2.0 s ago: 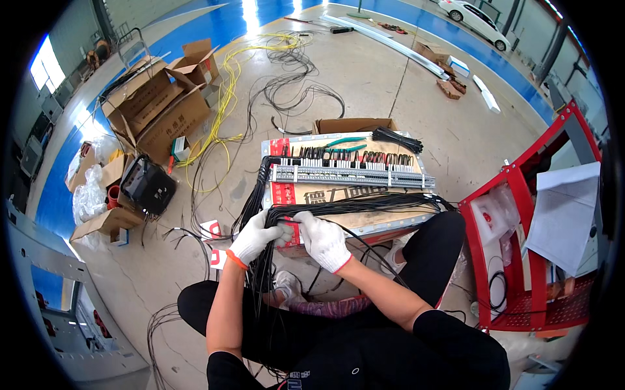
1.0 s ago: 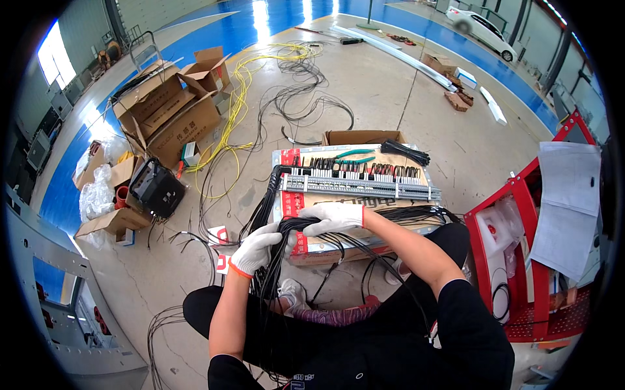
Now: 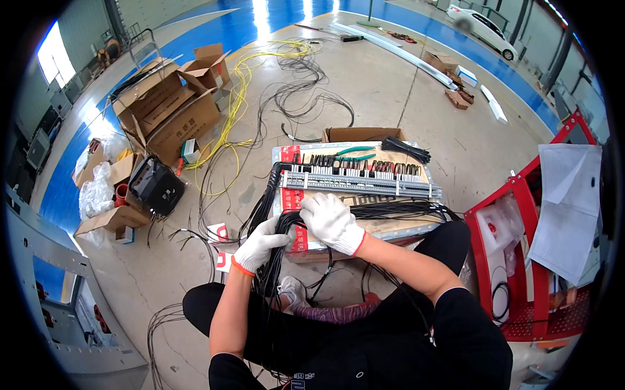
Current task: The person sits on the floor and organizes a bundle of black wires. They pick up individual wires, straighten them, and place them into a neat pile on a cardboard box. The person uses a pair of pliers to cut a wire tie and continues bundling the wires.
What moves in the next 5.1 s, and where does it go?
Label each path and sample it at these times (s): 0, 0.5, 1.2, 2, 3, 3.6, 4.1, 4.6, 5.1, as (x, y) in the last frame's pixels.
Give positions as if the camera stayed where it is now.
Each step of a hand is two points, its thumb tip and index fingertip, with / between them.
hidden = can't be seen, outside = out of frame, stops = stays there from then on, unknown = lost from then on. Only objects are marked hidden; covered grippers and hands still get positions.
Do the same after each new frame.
left hand: (289, 239)/(295, 226) (284, 227)/(291, 225) (287, 224)/(290, 229) (280, 219)/(280, 224) (276, 220)/(275, 226) (276, 222)/(279, 225) (279, 222)/(279, 226) (283, 229)/(277, 216) (278, 227)/(272, 202)
right hand: (306, 216)/(309, 214) (310, 227)/(298, 215) (309, 224)/(302, 213) (291, 215)/(285, 212) (286, 229)/(287, 228) (291, 235)/(293, 225) (294, 231)/(294, 225) (285, 219)/(281, 213) (285, 221)/(281, 210)

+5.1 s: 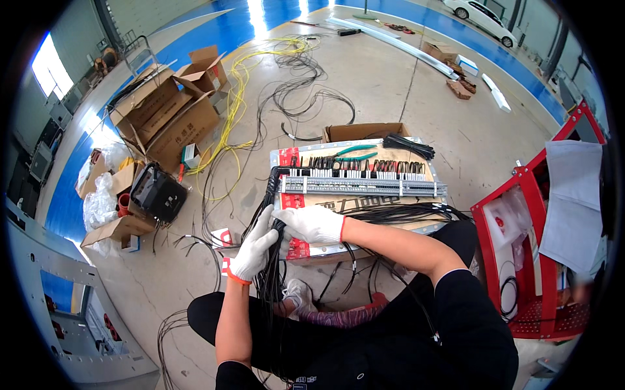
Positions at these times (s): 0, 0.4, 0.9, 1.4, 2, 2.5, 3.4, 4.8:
bundle of black wires: (279, 225) (278, 225) (278, 225) (279, 224) (280, 223) (280, 224) (280, 227) (279, 212)
left hand: (278, 235)/(272, 208) (279, 232)/(278, 209) (280, 230)/(284, 213) (282, 231)/(283, 215) (279, 228)/(281, 212) (276, 228)/(277, 212) (285, 236)/(266, 211) (251, 218)/(245, 206)
right hand: (286, 228)/(281, 217) (286, 226)/(285, 214) (288, 230)/(292, 225) (292, 223)/(294, 219) (289, 227)/(288, 215) (286, 230)/(289, 226) (281, 220)/(283, 227) (287, 211)/(287, 204)

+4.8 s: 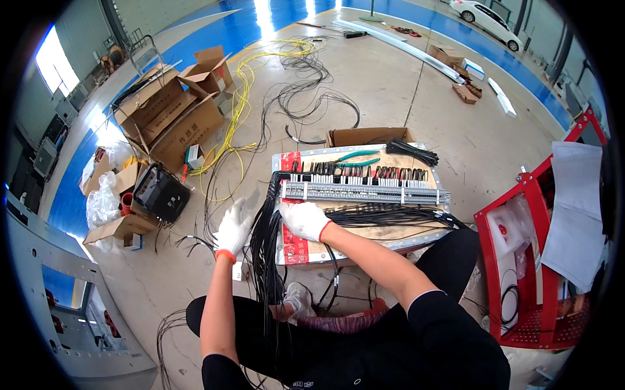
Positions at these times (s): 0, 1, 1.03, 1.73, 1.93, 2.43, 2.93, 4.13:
bundle of black wires: (277, 217) (286, 238) (287, 238) (283, 233) (284, 232) (277, 225) (281, 231) (276, 220)
left hand: (250, 223)/(244, 210) (257, 247)/(260, 234) (257, 241)/(259, 230) (259, 222)/(260, 220) (259, 218)/(257, 214) (261, 220)/(255, 217) (287, 244)/(288, 239) (262, 223)/(241, 204)
right hand: (286, 216)/(286, 210) (295, 238)/(297, 230) (293, 238)/(296, 229) (289, 235)/(294, 227) (290, 235)/(295, 226) (285, 225)/(287, 217) (286, 227)/(287, 219) (284, 226)/(277, 214)

